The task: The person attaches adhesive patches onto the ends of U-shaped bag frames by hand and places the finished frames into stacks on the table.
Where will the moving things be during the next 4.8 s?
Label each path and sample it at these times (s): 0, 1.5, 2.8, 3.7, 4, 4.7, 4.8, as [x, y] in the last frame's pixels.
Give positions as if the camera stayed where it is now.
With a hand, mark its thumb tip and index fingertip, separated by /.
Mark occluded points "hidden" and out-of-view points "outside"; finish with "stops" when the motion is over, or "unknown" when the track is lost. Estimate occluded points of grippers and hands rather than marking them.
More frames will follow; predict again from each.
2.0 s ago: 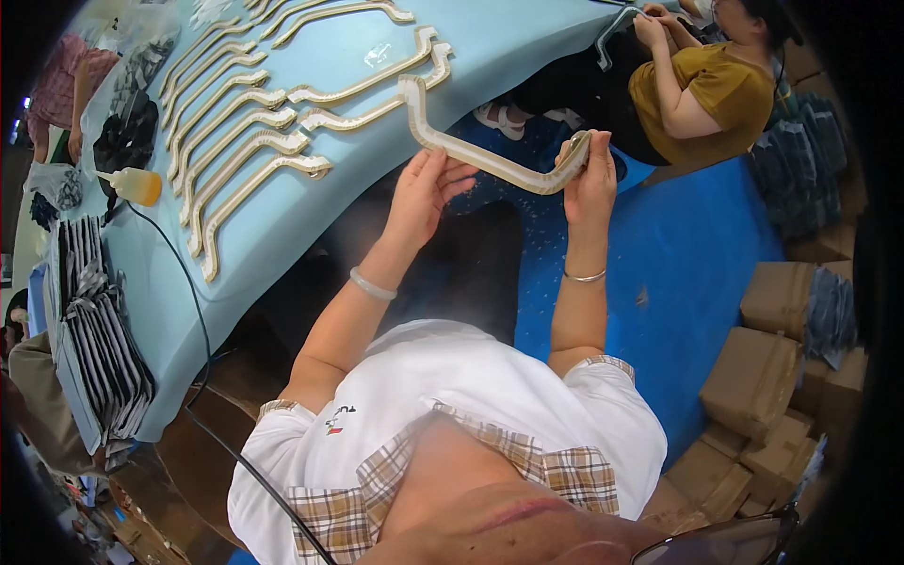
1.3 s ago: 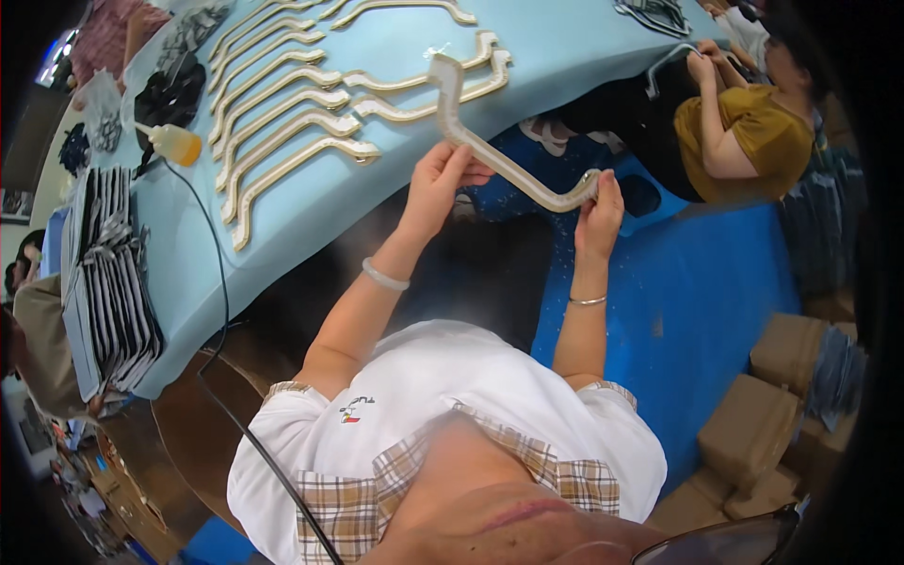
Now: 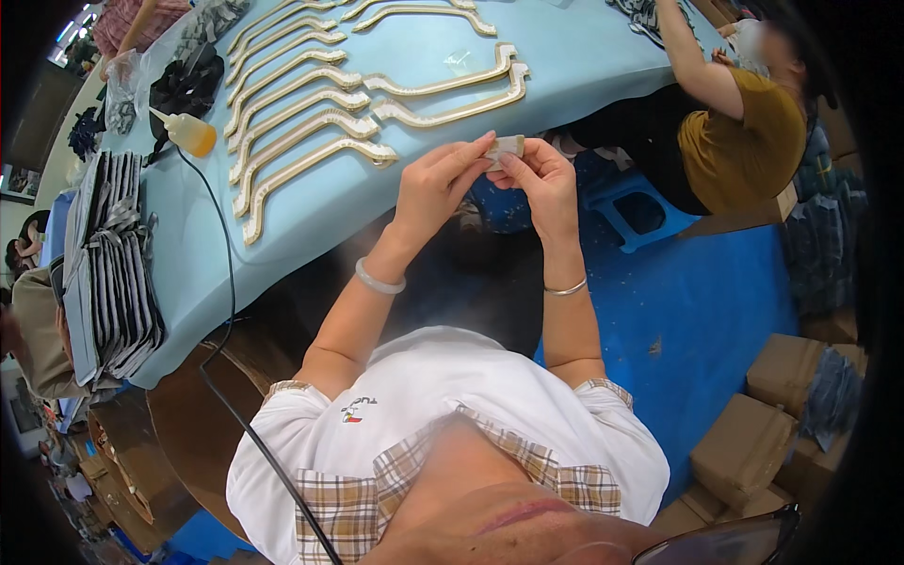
beige U-shaped bag frame: [492, 162] [453, 203] [439, 224] [448, 227] [448, 221] [453, 223] [455, 218]
left hand: [484, 164]/[493, 132] [477, 163]/[478, 143] [485, 165]/[478, 160] [491, 180]/[489, 180] [490, 182]/[488, 182] [498, 173]/[496, 174] [498, 168]/[496, 170]
right hand: [506, 155]/[503, 146] [500, 157]/[498, 147] [498, 160]/[497, 164] [502, 176]/[507, 185] [504, 176]/[510, 183] [508, 161]/[513, 171] [510, 156]/[515, 167]

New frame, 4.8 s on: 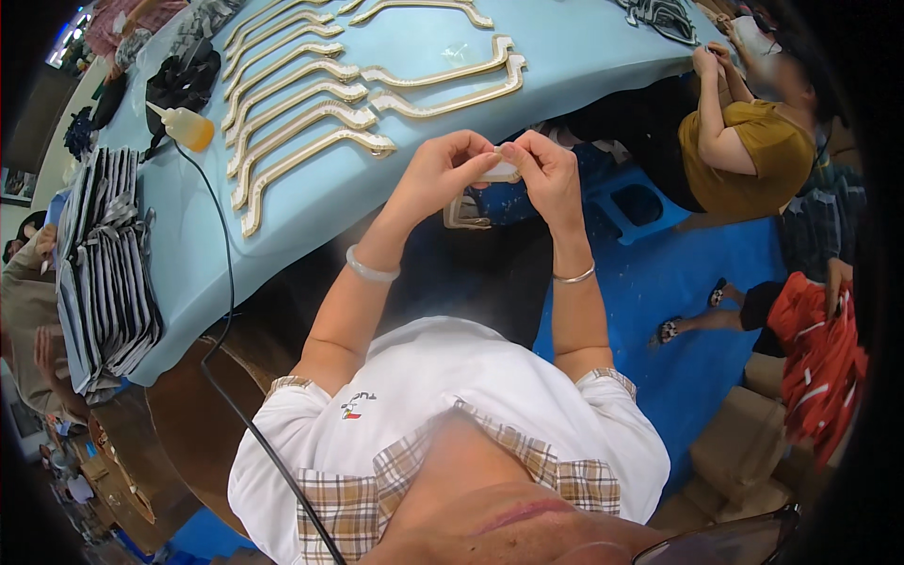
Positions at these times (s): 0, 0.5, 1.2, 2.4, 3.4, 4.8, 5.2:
beige U-shaped bag frame: [453, 206] [451, 190] [515, 119] [535, 161] [524, 42] [431, 60] [431, 60]
left hand: [496, 157]/[494, 159] [496, 136]/[493, 137] [493, 108]/[502, 105] [516, 87]/[517, 59] [438, 99]/[470, 73] [367, 43]/[358, 44] [370, 53]/[362, 49]
right hand: [507, 145]/[513, 156] [516, 126]/[509, 142] [502, 140]/[513, 117] [540, 108]/[541, 98] outside [490, 32]/[505, 34] [488, 26]/[501, 24]

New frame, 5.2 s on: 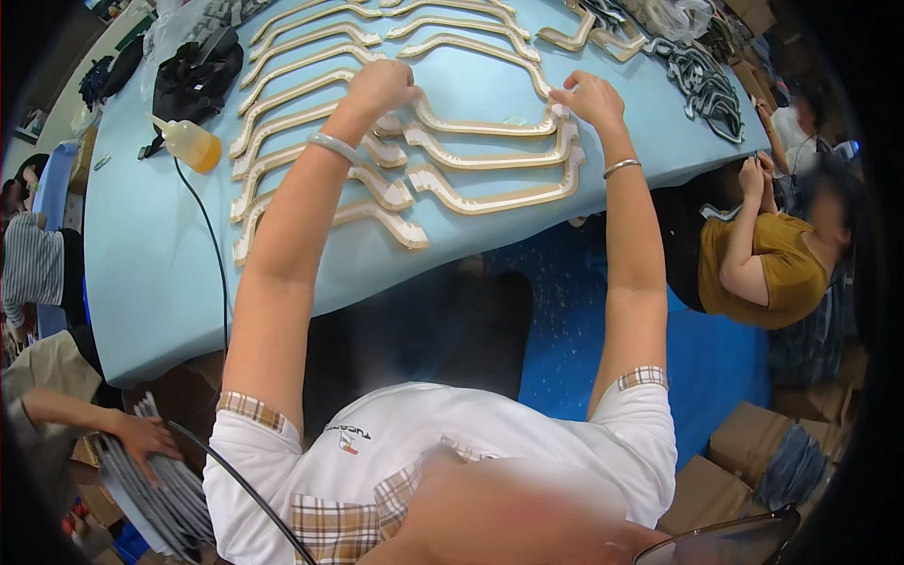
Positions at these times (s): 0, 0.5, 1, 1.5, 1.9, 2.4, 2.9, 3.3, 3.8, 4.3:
beige U-shaped bag frame: [477, 45] [466, 43] [466, 21] outside [648, 179] [621, 359] [592, 414] [589, 377] [579, 379] [578, 375]
left hand: [417, 94]/[407, 85] [435, 107]/[438, 88] [441, 124]/[448, 112] [486, 82]/[465, 61] [542, 138]/[544, 128] [571, 318]/[591, 320] [570, 311]/[594, 285] [555, 292]/[576, 277] [542, 289]/[556, 277] [539, 293]/[555, 287]
right hand: [552, 93]/[567, 93] [490, 44]/[481, 37] [494, 29]/[496, 22] outside [637, 154]/[647, 155] [606, 349]/[646, 340] [594, 314]/[603, 304] [576, 293]/[578, 284] [564, 285]/[563, 281] [566, 278]/[559, 274]

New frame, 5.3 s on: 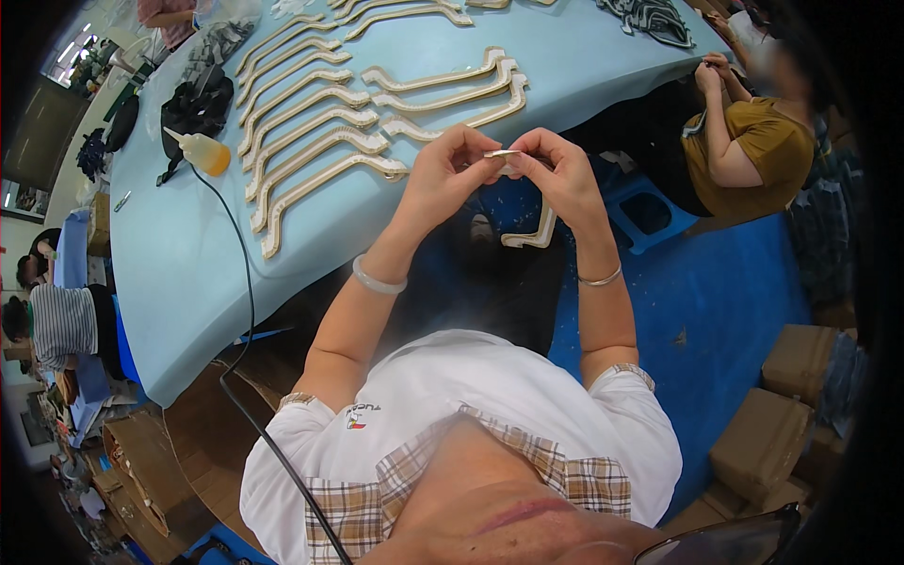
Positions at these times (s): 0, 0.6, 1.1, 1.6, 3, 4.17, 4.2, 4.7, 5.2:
beige U-shaped bag frame: [548, 212] [545, 229] [539, 238] [518, 241] [516, 268] [519, 216] [512, 218] [462, 243] [448, 243]
left hand: [498, 161]/[495, 152] [497, 164]/[493, 167] [498, 169]/[492, 174] [501, 169]/[496, 179] [544, 198]/[540, 200] [493, 179]/[502, 179] [492, 180]/[499, 180] [494, 200]/[497, 175] [491, 184]/[503, 160]
right hand: [513, 155]/[513, 155] [505, 171]/[511, 170] [504, 175]/[512, 182] [504, 182]/[516, 193] [552, 174]/[550, 197] [615, 193]/[601, 194] [608, 192]/[598, 190] [521, 183]/[521, 171] [511, 177]/[511, 168]

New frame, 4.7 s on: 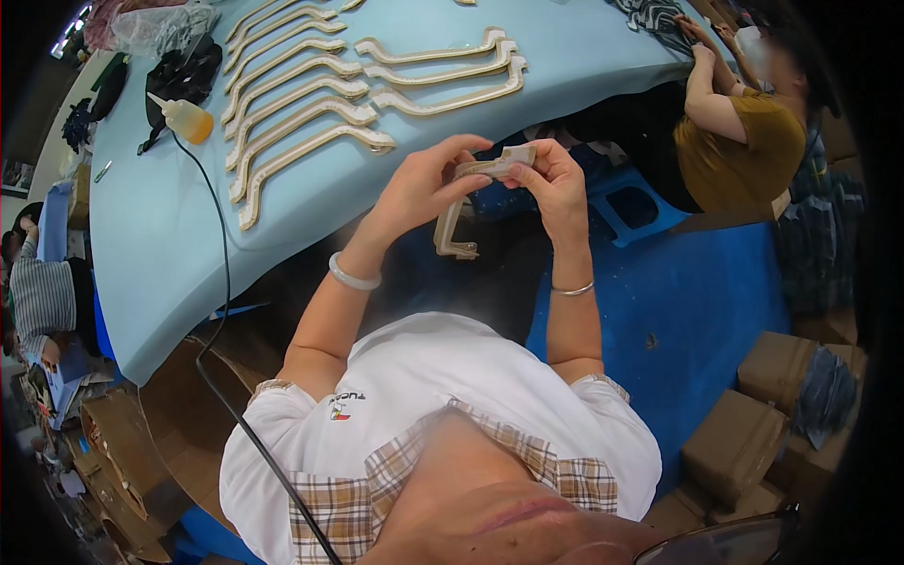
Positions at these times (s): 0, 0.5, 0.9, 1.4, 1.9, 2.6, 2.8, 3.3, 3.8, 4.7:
beige U-shaped bag frame: [448, 222] [433, 220] [436, 220] [426, 221] [435, 217] [441, 208] [446, 208] [499, 187] [543, 172] [588, 76]
left hand: [484, 179]/[488, 154] [482, 163]/[497, 139] [480, 162]/[493, 149] [477, 163]/[487, 144] [487, 159]/[482, 154] [488, 160]/[486, 163] [495, 156]/[493, 157] [522, 148]/[520, 127] [505, 99]/[508, 98] [429, 23]/[483, 45]
right hand: [513, 164]/[514, 152] [503, 157]/[503, 148] [501, 156]/[501, 146] [512, 145]/[501, 145] [503, 156]/[501, 157] [504, 160]/[506, 165] [508, 154]/[511, 159] [533, 142]/[545, 148] [544, 131]/[552, 108] [677, 0]/outside

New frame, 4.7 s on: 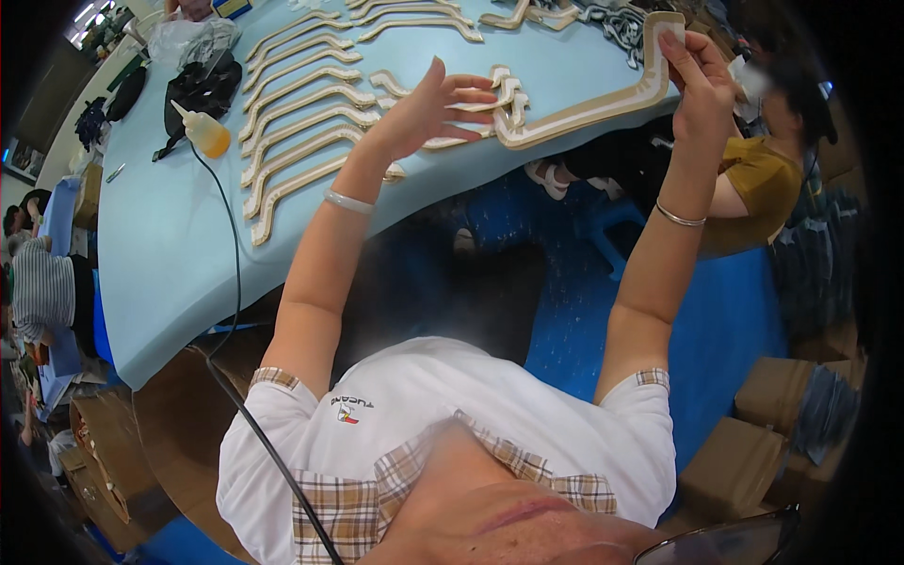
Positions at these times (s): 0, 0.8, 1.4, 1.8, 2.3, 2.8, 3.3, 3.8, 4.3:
beige U-shaped bag frame: [586, 114] [482, 23] [444, 68] stops
beige U-shaped bag frame: [418, 21] [418, 21] [418, 21] [418, 21] [418, 21] [411, 22] outside [488, 40] [518, 203]
left hand: [444, 61]/[491, 84] [407, 24]/[408, 24] [386, 44]/[382, 48] [387, 51]/[383, 55] [386, 62]/[379, 61] [381, 48]/[371, 47] [396, 32]/[388, 38] [440, 19]/[437, 10] [505, 142]/[494, 113]
right hand: [668, 40]/[669, 34] outside [496, 49]/[505, 56] [495, 58]/[505, 60] [482, 39]/[497, 37] [436, 24]/[435, 20] outside [526, 70]/[525, 66] [525, 139]/[521, 138]

